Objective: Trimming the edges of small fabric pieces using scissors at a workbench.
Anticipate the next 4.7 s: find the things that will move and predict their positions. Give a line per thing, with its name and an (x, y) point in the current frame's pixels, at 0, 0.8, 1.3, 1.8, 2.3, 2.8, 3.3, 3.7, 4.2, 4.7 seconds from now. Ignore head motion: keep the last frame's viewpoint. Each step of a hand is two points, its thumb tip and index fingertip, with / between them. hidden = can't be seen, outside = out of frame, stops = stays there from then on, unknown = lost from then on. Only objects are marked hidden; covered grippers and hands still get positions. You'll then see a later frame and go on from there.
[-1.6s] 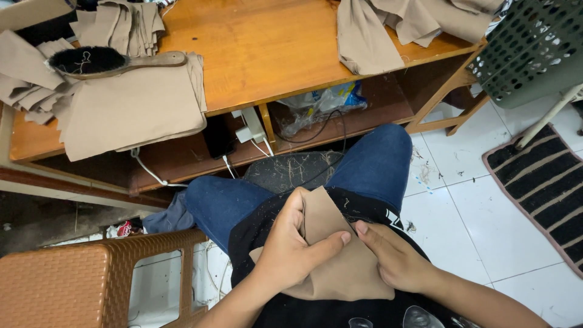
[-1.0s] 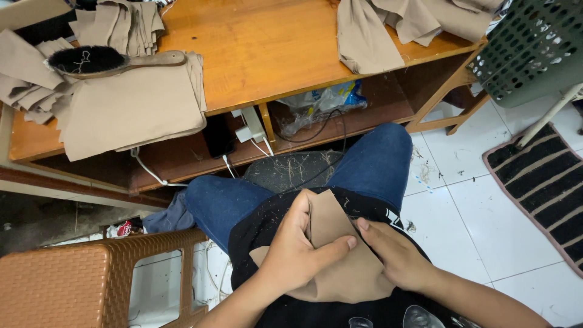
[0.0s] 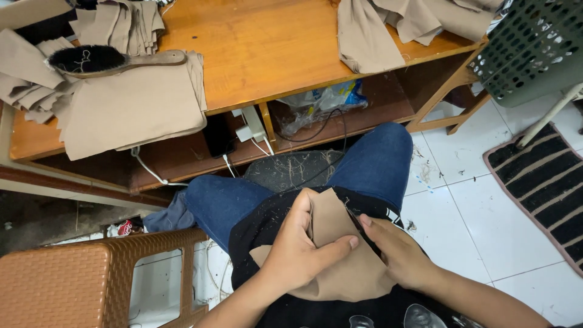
beige fabric piece: (341, 262) (343, 265) (342, 266) (343, 266) (344, 266) (344, 242) stops
left hand: (355, 238)/(332, 217) (359, 240)/(347, 209) (361, 243)/(350, 210) (361, 243)/(351, 211) (362, 242)/(352, 211) (364, 248)/(351, 215) stops
right hand: (364, 215)/(358, 250) (361, 214)/(365, 250) (359, 212)/(354, 253) (360, 212)/(333, 235) (360, 208)/(334, 226) (364, 210)/(354, 239) (364, 207)/(363, 249) (363, 209)/(357, 246) (362, 209)/(366, 250) (362, 208)/(360, 247)

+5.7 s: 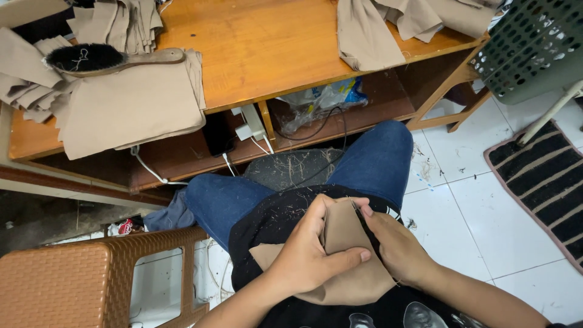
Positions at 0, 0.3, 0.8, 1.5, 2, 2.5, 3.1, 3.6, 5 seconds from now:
beige fabric piece: (344, 242) (344, 242) (344, 241) (345, 243) (344, 243) (344, 244) (331, 251) (303, 225) (287, 202)
black thread snips: (368, 230) (368, 230) (367, 229) (368, 229) (367, 229) (369, 219) (413, 208) (395, 198) (375, 209)
left hand: (367, 251)/(354, 217) (367, 251)/(350, 219) (367, 251)/(348, 221) (368, 252)/(352, 219) (367, 254)/(353, 220) (366, 254)/(349, 223) (321, 230)/(315, 211) (210, 146)/(196, 156) (310, 201)/(303, 174)
right hand: (367, 206)/(358, 239) (363, 205)/(365, 246) (361, 207)/(366, 248) (364, 206)/(364, 243) (362, 203)/(351, 243) (371, 198)/(365, 237) (370, 217)/(405, 221) (352, 218)/(387, 209) (335, 227)/(365, 218)

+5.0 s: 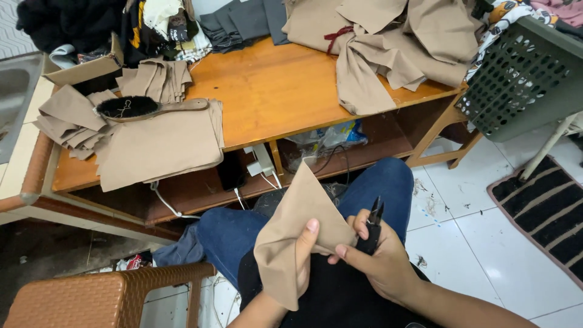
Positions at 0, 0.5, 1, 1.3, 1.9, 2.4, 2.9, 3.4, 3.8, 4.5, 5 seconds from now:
beige fabric piece: (296, 223) (301, 225) (296, 225) (309, 234) (284, 211) (269, 205) (294, 217) (307, 226) (295, 229) (293, 235) (295, 236)
black thread snips: (372, 230) (403, 217) (411, 214) (402, 212) (443, 211) (440, 201) (396, 231) (396, 227) (389, 244) (365, 258) (363, 255)
left hand: (315, 220)/(310, 198) (324, 231)/(302, 190) (311, 231)/(291, 193) (317, 231)/(296, 191) (297, 214)/(304, 193) (281, 203)/(304, 193) (303, 213)/(314, 215) (294, 214)/(327, 222) (340, 235)/(350, 239) (339, 235)/(347, 241) unknown
right hand: (338, 247)/(364, 239) (360, 220)/(389, 227) (377, 213)/(397, 227) (359, 221)/(394, 228) (407, 210)/(435, 225) (399, 205)/(430, 217) (355, 245)/(390, 248) (356, 241)/(391, 245) (394, 223)/(384, 251) (364, 235)/(367, 273) (360, 234)/(366, 270)

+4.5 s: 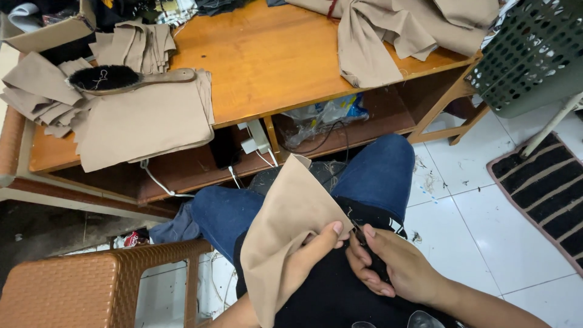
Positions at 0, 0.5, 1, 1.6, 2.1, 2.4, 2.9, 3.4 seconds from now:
black thread snips: (367, 248) (364, 244) (363, 242) (362, 242) (369, 245) (368, 243) (365, 240) (363, 232)

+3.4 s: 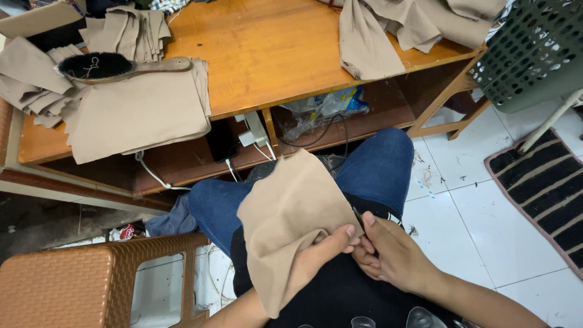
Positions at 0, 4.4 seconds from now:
right hand: (366, 214)/(367, 253) (368, 201)/(365, 251)

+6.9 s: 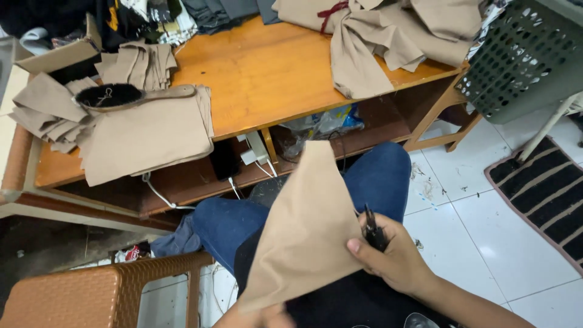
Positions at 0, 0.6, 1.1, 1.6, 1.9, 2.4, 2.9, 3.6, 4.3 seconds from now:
beige fabric piece: (308, 235) (293, 249) (313, 243) (317, 242) (321, 252) (319, 244) (322, 239) (318, 228) (294, 240)
black thread snips: (373, 232) (380, 248) (378, 244) (378, 241) (372, 242) (365, 248) (365, 239) (365, 234) (353, 237)
left hand: (230, 290)/(244, 276) (276, 220)/(285, 211) (294, 227)/(296, 251) (291, 208)/(299, 188) (308, 217)/(292, 190) (303, 216)/(282, 183) (311, 200)/(310, 196) (304, 193)/(306, 180) (308, 239)/(294, 219)
right hand: (350, 240)/(364, 242) (360, 262)/(370, 259) (369, 262)/(353, 251) (367, 258)/(360, 251) (363, 262)/(369, 259) (355, 263)/(347, 263) (357, 257)/(349, 255) (356, 248)/(341, 242) (338, 248)/(338, 251)

